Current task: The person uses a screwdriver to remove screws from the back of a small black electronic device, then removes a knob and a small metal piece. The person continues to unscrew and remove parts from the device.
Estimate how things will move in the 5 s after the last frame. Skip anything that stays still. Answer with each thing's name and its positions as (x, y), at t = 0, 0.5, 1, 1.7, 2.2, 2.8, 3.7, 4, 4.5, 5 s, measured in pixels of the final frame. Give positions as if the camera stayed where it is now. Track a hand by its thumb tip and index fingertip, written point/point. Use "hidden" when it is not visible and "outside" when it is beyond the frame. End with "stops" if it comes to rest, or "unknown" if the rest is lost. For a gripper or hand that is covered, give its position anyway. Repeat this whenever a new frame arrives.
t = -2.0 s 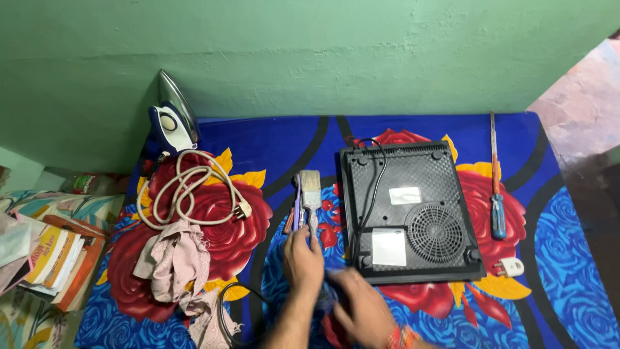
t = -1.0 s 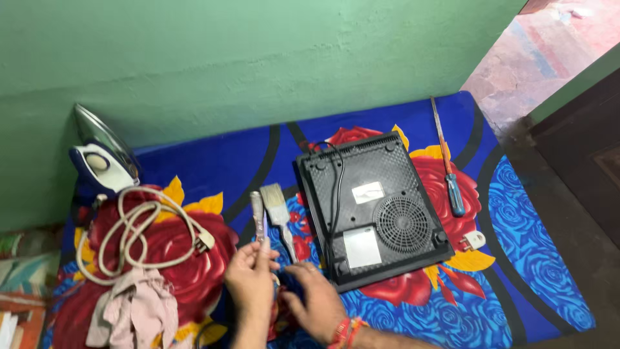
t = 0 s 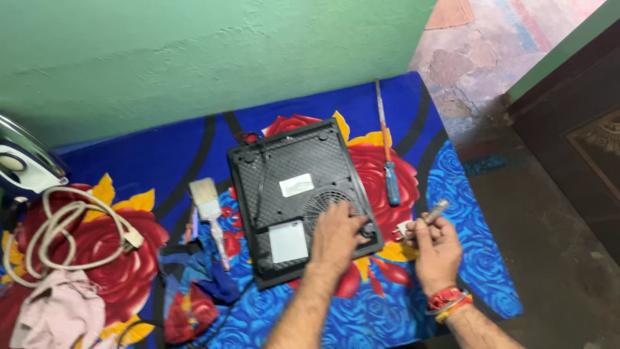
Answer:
small clear-handled screwdriver: (432, 214) (421, 220) (419, 220) (408, 222) (391, 231) (388, 226) (377, 233) (380, 233) (385, 233) (384, 236)
left hand: (365, 242)/(366, 219) (365, 240)/(358, 233) (385, 285)/(374, 283) (370, 264)/(366, 247) (373, 262)/(366, 238) (372, 264)/(368, 239) (382, 261)/(377, 237) (378, 246)/(378, 234) stops
right hand: (420, 223)/(424, 216) (414, 231)/(413, 226) (407, 230)/(420, 211) (397, 229)/(407, 219) (386, 238)/(394, 223) (391, 236)/(384, 217) (380, 239)/(380, 226) (376, 239)/(381, 231) (378, 239)/(391, 235) (380, 241)/(387, 235)

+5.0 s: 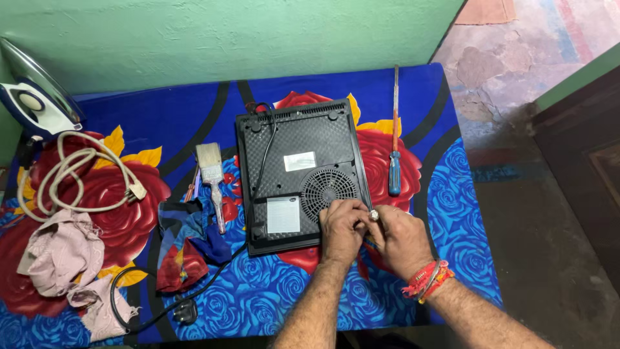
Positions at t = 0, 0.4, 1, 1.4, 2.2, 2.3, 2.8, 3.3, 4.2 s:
small clear-handled screwdriver: (372, 216) (374, 218) (372, 209) (373, 204) (365, 204) hidden hidden hidden (356, 212)
left hand: (365, 225)/(369, 219) (367, 224)/(367, 219) (366, 216)/(364, 210) (368, 216)/(364, 210) (373, 217)/(366, 215) (370, 217)/(366, 211) (343, 234)/(342, 244) (343, 222)/(361, 226) (340, 215)/(348, 219)
right hand: (368, 221)/(375, 216) (371, 225)/(375, 216) (365, 214)/(375, 209) (360, 206)/(379, 208) (358, 215)/(373, 210) (368, 212)/(384, 212) (362, 213)/(385, 204) (365, 217)/(377, 204) (360, 221)/(373, 209)

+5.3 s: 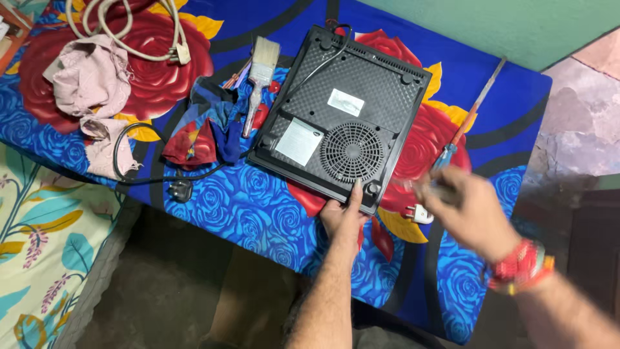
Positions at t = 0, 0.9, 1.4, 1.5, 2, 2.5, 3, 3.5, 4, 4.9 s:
small clear-handled screwdriver: (433, 188) (413, 207) (403, 206) (401, 208) (389, 183) (402, 183) (404, 205) (390, 193) (386, 187) (377, 184)
right hand: (419, 190)/(421, 186) (402, 211)/(404, 199) (396, 211)/(393, 195) (394, 213)/(392, 197) (382, 192)/(385, 185) (389, 190)/(397, 180) (390, 205)/(397, 196) (373, 196)/(386, 190) (377, 198)/(381, 185) (381, 201)/(383, 192)

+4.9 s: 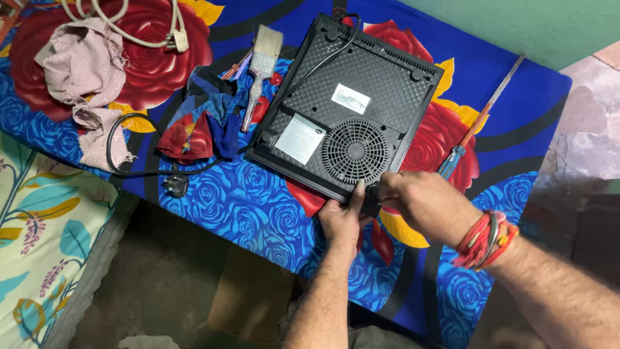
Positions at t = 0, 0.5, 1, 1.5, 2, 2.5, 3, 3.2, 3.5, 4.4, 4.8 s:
right hand: (385, 206)/(387, 196) (378, 201)/(381, 184) (378, 206)/(384, 178) (383, 207)/(380, 173) (381, 206)/(387, 166) (391, 199)/(381, 178) (388, 197)/(384, 170) (380, 198)/(391, 161) (388, 197)/(383, 164) (382, 198)/(398, 175) (382, 202)/(382, 189)

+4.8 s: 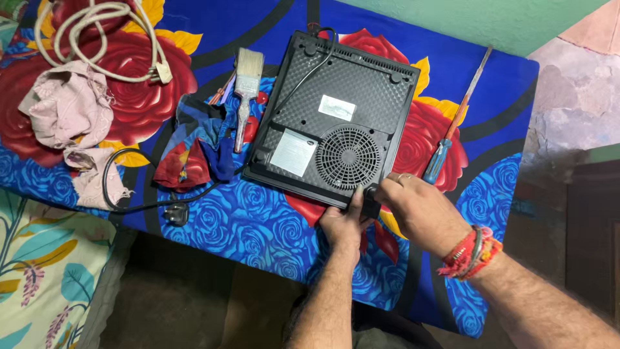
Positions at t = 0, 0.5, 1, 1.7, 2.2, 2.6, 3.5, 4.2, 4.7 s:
small clear-handled screwdriver: (377, 190) (377, 193) (377, 194) (407, 197) (416, 195) (408, 196) (391, 188) (394, 194) (392, 188)
right hand: (384, 207)/(383, 195) (382, 207)/(381, 195) (385, 216)/(382, 200) (401, 205)/(401, 188) (408, 201)/(415, 187) (396, 202)/(408, 189) (382, 196)/(393, 181) (392, 202)/(389, 183) (394, 195)/(388, 173)

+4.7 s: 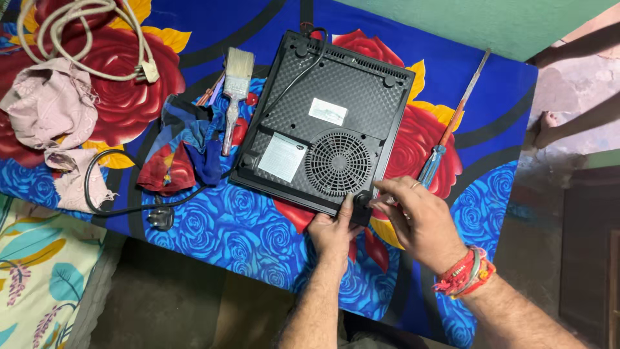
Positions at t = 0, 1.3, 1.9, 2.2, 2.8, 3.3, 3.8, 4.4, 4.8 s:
small clear-handled screwdriver: (381, 200) (367, 199) (371, 201) (371, 201) (371, 200) (371, 201) (374, 201) (412, 193) (383, 171)
right hand: (383, 207)/(377, 184) (381, 209)/(368, 184) (378, 213)/(369, 178) (371, 209)/(375, 180) (376, 206)/(376, 177) (367, 212)/(371, 180) (382, 219)/(373, 186) (409, 202)/(405, 183) (380, 178)/(375, 172)

